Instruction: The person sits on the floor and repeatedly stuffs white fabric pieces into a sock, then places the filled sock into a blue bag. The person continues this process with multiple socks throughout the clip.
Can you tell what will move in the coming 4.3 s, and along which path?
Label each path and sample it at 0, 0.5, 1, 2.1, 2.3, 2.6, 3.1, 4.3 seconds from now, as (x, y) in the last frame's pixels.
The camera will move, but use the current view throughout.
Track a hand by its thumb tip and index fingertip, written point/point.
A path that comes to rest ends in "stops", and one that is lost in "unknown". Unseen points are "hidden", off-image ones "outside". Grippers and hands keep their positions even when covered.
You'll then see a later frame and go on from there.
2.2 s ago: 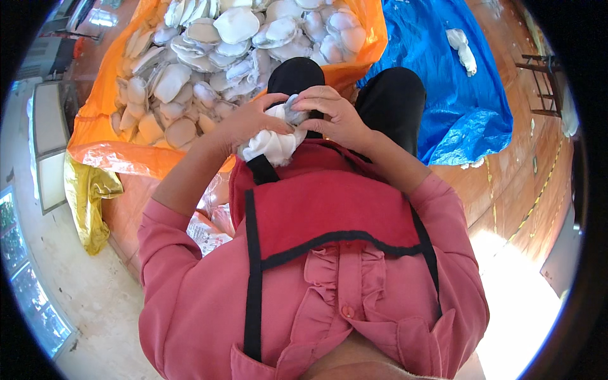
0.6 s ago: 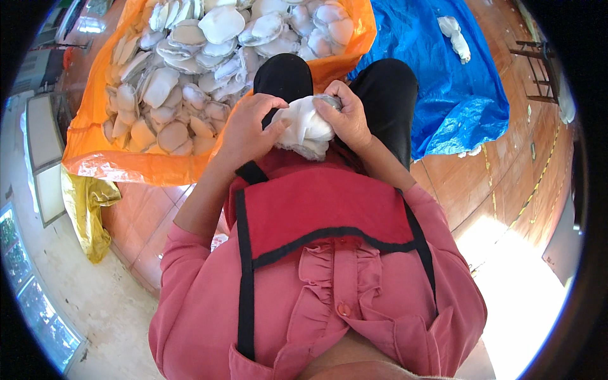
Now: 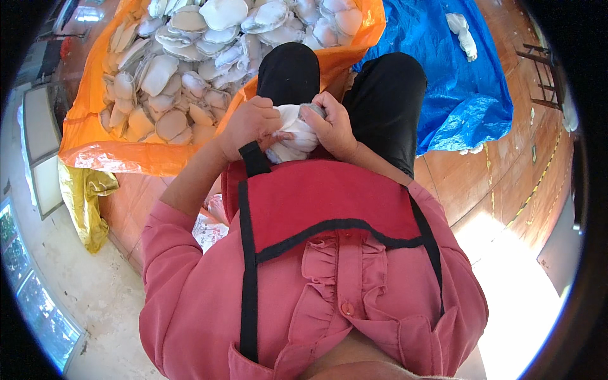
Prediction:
white and gray plush fabric shell: (295, 131) (296, 133) (311, 132) (325, 133) (325, 137) (326, 133) (295, 119) (295, 141)
left hand: (288, 138)/(271, 133) (286, 142)/(275, 138) (308, 138)/(314, 117) (320, 136)/(317, 128) (322, 135)/(320, 126) (317, 131)/(318, 123) (295, 104)/(290, 95) (280, 131)/(278, 125)
right hand: (302, 111)/(310, 111) (308, 110)/(314, 116) (305, 100)/(305, 96) (306, 104)/(299, 104) (310, 111)/(304, 112) (307, 109)/(300, 111) (311, 116)/(298, 94) (294, 136)/(290, 120)

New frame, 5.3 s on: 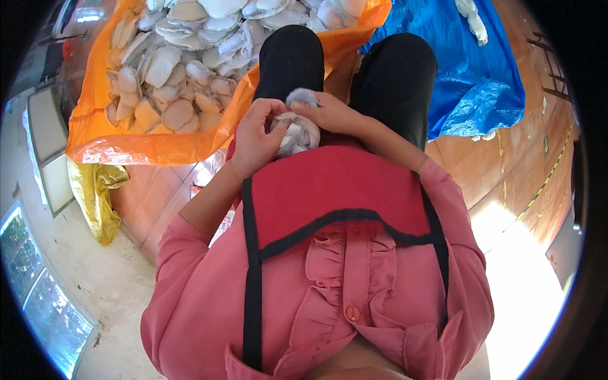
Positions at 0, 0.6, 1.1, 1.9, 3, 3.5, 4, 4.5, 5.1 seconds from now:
white and gray plush fabric shell: (298, 126) (292, 92) (295, 72) (285, 71) (277, 67) (282, 66) (287, 73) (297, 65) (305, 82)
left hand: (282, 123)/(282, 112) (292, 116)/(284, 86) (296, 94)/(293, 69) (267, 56)/(272, 58) (268, 43)/(270, 50) (276, 41)/(275, 51) (280, 46)/(275, 45) (301, 87)/(307, 53) (300, 89)/(310, 72)
right hand: (294, 108)/(287, 106) (296, 69)/(303, 72) (306, 57)/(300, 74) (308, 51)/(304, 66) (298, 74)/(302, 62) (306, 75)/(315, 62) (306, 81)/(320, 71) (302, 71)/(306, 74) (323, 87)/(330, 99)

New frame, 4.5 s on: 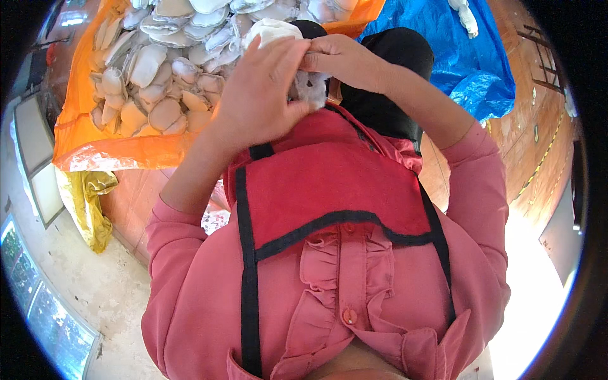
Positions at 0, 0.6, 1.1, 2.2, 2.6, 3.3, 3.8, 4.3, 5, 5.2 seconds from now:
white and gray plush fabric shell: (293, 59) (299, 76) (305, 69) (305, 60) (292, 63) (298, 112) (306, 121) (300, 116) (304, 122) (314, 120)
left hand: (297, 82)/(304, 47) (293, 84)/(303, 65) (301, 77)/(298, 58) (303, 78)/(295, 43) (280, 68)/(286, 38) (291, 106)/(294, 89) (307, 122)/(302, 108) (279, 90)/(292, 88) (302, 118)/(305, 101) (305, 117)/(317, 109)
right hand: (298, 65)/(301, 68) (318, 81)/(325, 93) (341, 56)/(340, 59) (312, 27)/(312, 35) (318, 74)/(304, 44) (319, 99)/(308, 80) (317, 107)/(308, 90) (316, 103)/(306, 86) (311, 115)/(311, 100) (306, 106)/(310, 92)

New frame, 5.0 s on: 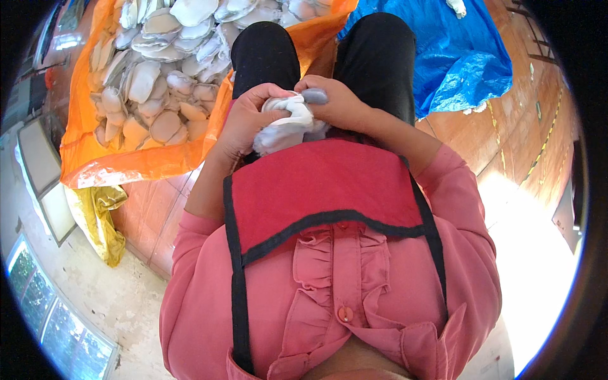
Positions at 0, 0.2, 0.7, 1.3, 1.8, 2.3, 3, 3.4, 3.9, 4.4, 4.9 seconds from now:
white and gray plush fabric shell: (292, 119) (302, 116) (308, 118) (301, 97) (287, 100) (292, 87) (279, 86) (283, 93) (302, 104) (303, 108) (297, 110)
left hand: (288, 115)/(290, 98) (293, 114)/(302, 104) (299, 139)/(303, 126) (285, 131)/(286, 101) (262, 84)/(260, 73) (263, 84)/(255, 62) (260, 62)/(250, 56) (259, 69)/(255, 61) (294, 116)/(279, 92) (287, 126)/(273, 115) (282, 122)/(265, 116)
right hand: (299, 111)/(298, 97) (294, 103)/(298, 89) (305, 105)/(299, 85) (308, 93)/(305, 71) (298, 94)/(294, 75) (315, 76)/(301, 77) (296, 109)/(296, 73) (307, 97)/(305, 72) (310, 93)/(304, 81) (311, 94)/(302, 80) (306, 84)/(297, 80)

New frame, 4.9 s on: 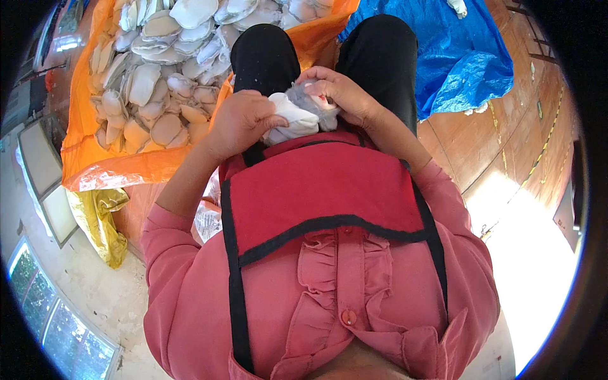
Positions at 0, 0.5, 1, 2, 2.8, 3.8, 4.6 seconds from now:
white and gray plush fabric shell: (298, 114) (297, 112) (290, 115) (294, 113) (300, 114) (304, 131) (299, 130)
left hand: (283, 127)/(266, 121) (289, 112)/(288, 94) (279, 102)/(281, 91) (281, 100)/(276, 96) (283, 107)/(280, 100) (300, 138)/(281, 124) (281, 164)/(283, 160)
right hand: (307, 88)/(297, 83) (294, 75)/(283, 77) (301, 106)/(284, 75) (298, 102)/(293, 86) (301, 103)/(302, 85) (313, 125)/(311, 121) (315, 113)/(324, 119)

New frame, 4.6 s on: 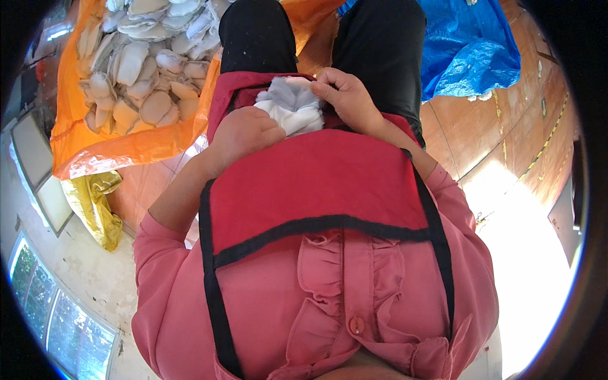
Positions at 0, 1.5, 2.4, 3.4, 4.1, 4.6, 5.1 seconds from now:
white and gray plush fabric shell: (292, 106) (291, 102) (288, 102) (286, 103) (293, 98) (300, 90) (304, 89)
left hand: (271, 142)/(274, 138) (278, 133)/(279, 130) (264, 137)/(262, 133) (267, 136)/(265, 132) (273, 133)/(277, 122) (296, 117)/(291, 84) (291, 123)/(293, 98)
right hand: (310, 88)/(320, 95) (305, 118)/(309, 99) (310, 111)/(321, 115) (302, 113)/(312, 116) (310, 94)/(301, 98) (296, 67)/(294, 77) (306, 59)/(296, 64)

